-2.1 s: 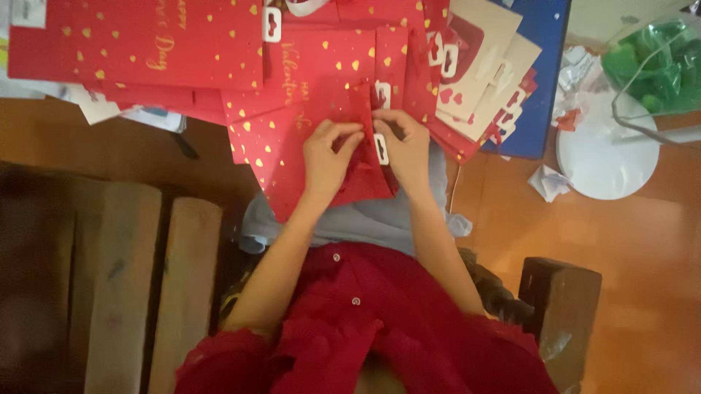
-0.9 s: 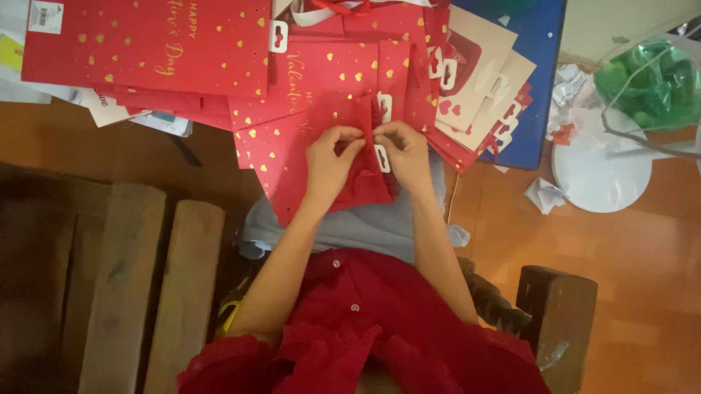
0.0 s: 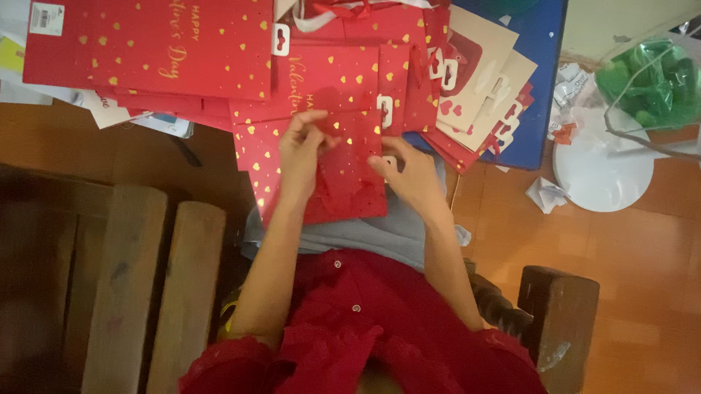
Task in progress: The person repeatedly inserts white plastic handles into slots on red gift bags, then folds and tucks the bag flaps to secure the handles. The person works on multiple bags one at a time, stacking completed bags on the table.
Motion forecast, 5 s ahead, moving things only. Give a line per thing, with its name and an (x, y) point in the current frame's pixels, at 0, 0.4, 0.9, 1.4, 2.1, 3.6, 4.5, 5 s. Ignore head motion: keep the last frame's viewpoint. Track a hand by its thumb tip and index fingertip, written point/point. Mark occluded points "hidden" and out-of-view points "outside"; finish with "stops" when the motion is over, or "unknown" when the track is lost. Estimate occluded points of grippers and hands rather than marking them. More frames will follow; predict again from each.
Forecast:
red Valentine's gift bag: (320, 166) (330, 150) (334, 141) stops
red ribbon handle: (329, 164) (352, 167) (367, 162) (350, 189) (342, 199) (384, 161) (395, 154) (396, 157)
left hand: (321, 134)/(325, 117) (312, 129)/(312, 117) (365, 155)/(363, 150) (363, 158)/(360, 152) (374, 165)/(362, 165) (369, 159)/(362, 160) stops
right hand: (373, 160)/(380, 141) (401, 144)/(403, 145) (409, 141)/(397, 135) (375, 166)/(377, 152) (376, 164)/(381, 156) (400, 144)/(402, 144) (385, 168)/(383, 150) (379, 167)/(380, 159)

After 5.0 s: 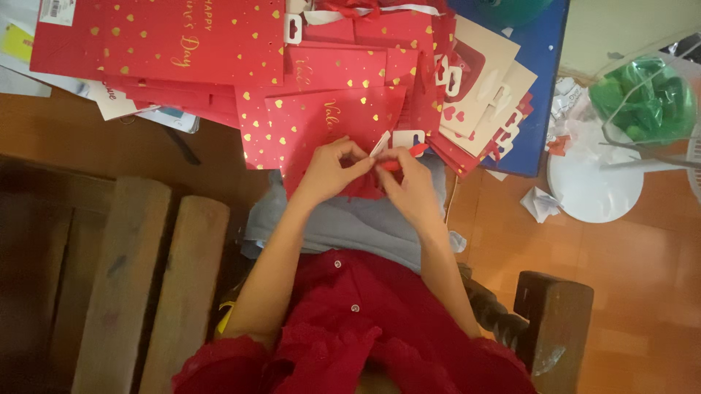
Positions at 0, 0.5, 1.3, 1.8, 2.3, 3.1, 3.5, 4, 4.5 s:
red ribbon handle: (396, 161) (411, 159) (384, 162) (390, 163) (387, 163) (389, 170) (391, 166) (389, 169) (387, 170)
right hand: (380, 171)/(380, 163) (400, 153)/(413, 134) (382, 172)/(386, 159) (387, 166)/(395, 153) (396, 157)/(400, 148) (384, 167)/(386, 161) (381, 171)/(385, 163) stops

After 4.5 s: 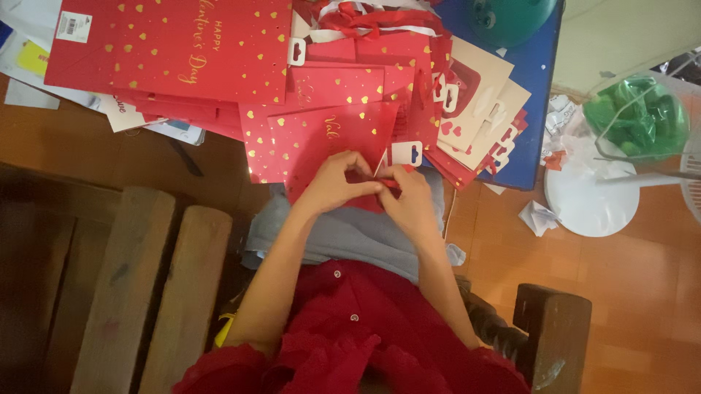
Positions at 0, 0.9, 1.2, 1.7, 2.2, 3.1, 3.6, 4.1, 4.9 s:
red Valentine's gift bag: (334, 151) (330, 157) (329, 154) (348, 149) (355, 151) (338, 119) (338, 131) (335, 134) (325, 133)
red ribbon handle: (387, 183) (374, 175) (373, 164) (398, 173) hidden hidden hidden hidden hidden
red ribbon handle: hidden hidden hidden hidden hidden (398, 153) (398, 148) (374, 153) (379, 159)
left hand: (375, 185)/(365, 178) (359, 167)/(359, 154) (353, 163)/(353, 152) (379, 184)/(378, 158) (389, 223)/(386, 157) (377, 158)/(379, 146) (382, 152)/(374, 150) (364, 160)/(365, 160) (349, 142)/(349, 143)
right hand: (379, 187)/(382, 176) (421, 105)/(440, 69) (423, 142)/(429, 122) (416, 161)/(417, 149) (427, 168)/(451, 127) (412, 155)/(401, 159) (396, 160)/(388, 145) (379, 152)/(379, 152) (387, 169)/(375, 159)

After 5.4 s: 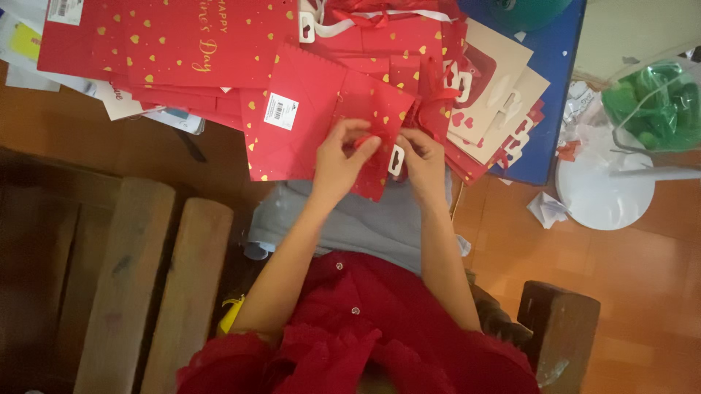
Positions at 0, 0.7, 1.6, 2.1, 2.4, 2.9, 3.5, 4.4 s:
red ribbon handle: (361, 142) (355, 140) (337, 129) (342, 122) (342, 122) (357, 121) (362, 140) (361, 138)
left hand: (374, 140)/(366, 127) (367, 140)/(359, 126) (363, 125)/(363, 127) (368, 125)/(365, 128) (356, 123)/(360, 125) (375, 133)/(374, 135) (382, 143)/(379, 135) (376, 138)/(378, 134)

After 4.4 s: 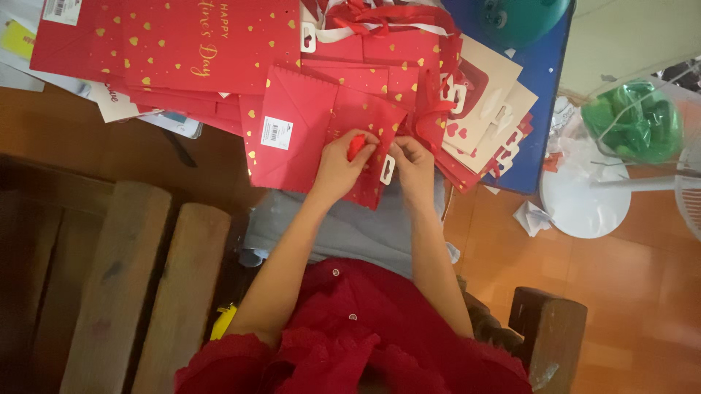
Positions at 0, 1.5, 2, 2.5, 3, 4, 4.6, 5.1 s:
red ribbon handle: (356, 146) (356, 145) (356, 145) (334, 139) (352, 133) (346, 166) (357, 168) (357, 170)
left hand: (371, 146)/(372, 142) (374, 144)/(371, 139) (373, 145)/(368, 140) (348, 128)/(349, 126) (385, 171)/(382, 152) (380, 173)/(365, 171) (372, 172)/(365, 166) (370, 172)/(364, 165)
right hand: (392, 143)/(386, 144) (388, 142)/(386, 143) (388, 142)/(385, 144) (396, 141)/(385, 148) (401, 142)/(396, 146) (384, 173)/(381, 160) (391, 157)/(389, 156) (382, 167)/(383, 161)

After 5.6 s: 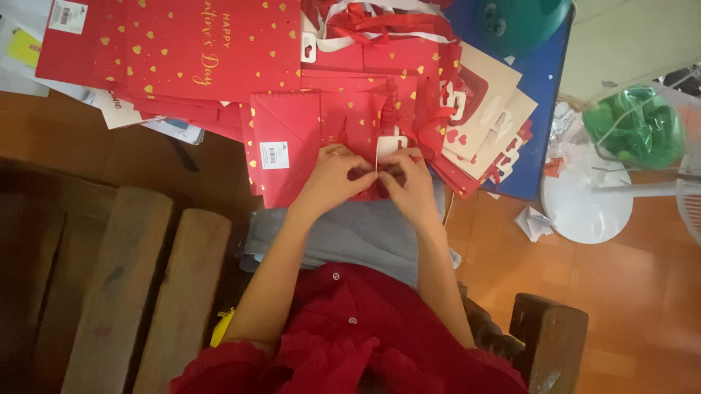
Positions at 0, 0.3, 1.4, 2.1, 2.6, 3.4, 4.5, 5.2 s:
red ribbon handle: (361, 175) (394, 169) (415, 166) (393, 162) (410, 158) stops

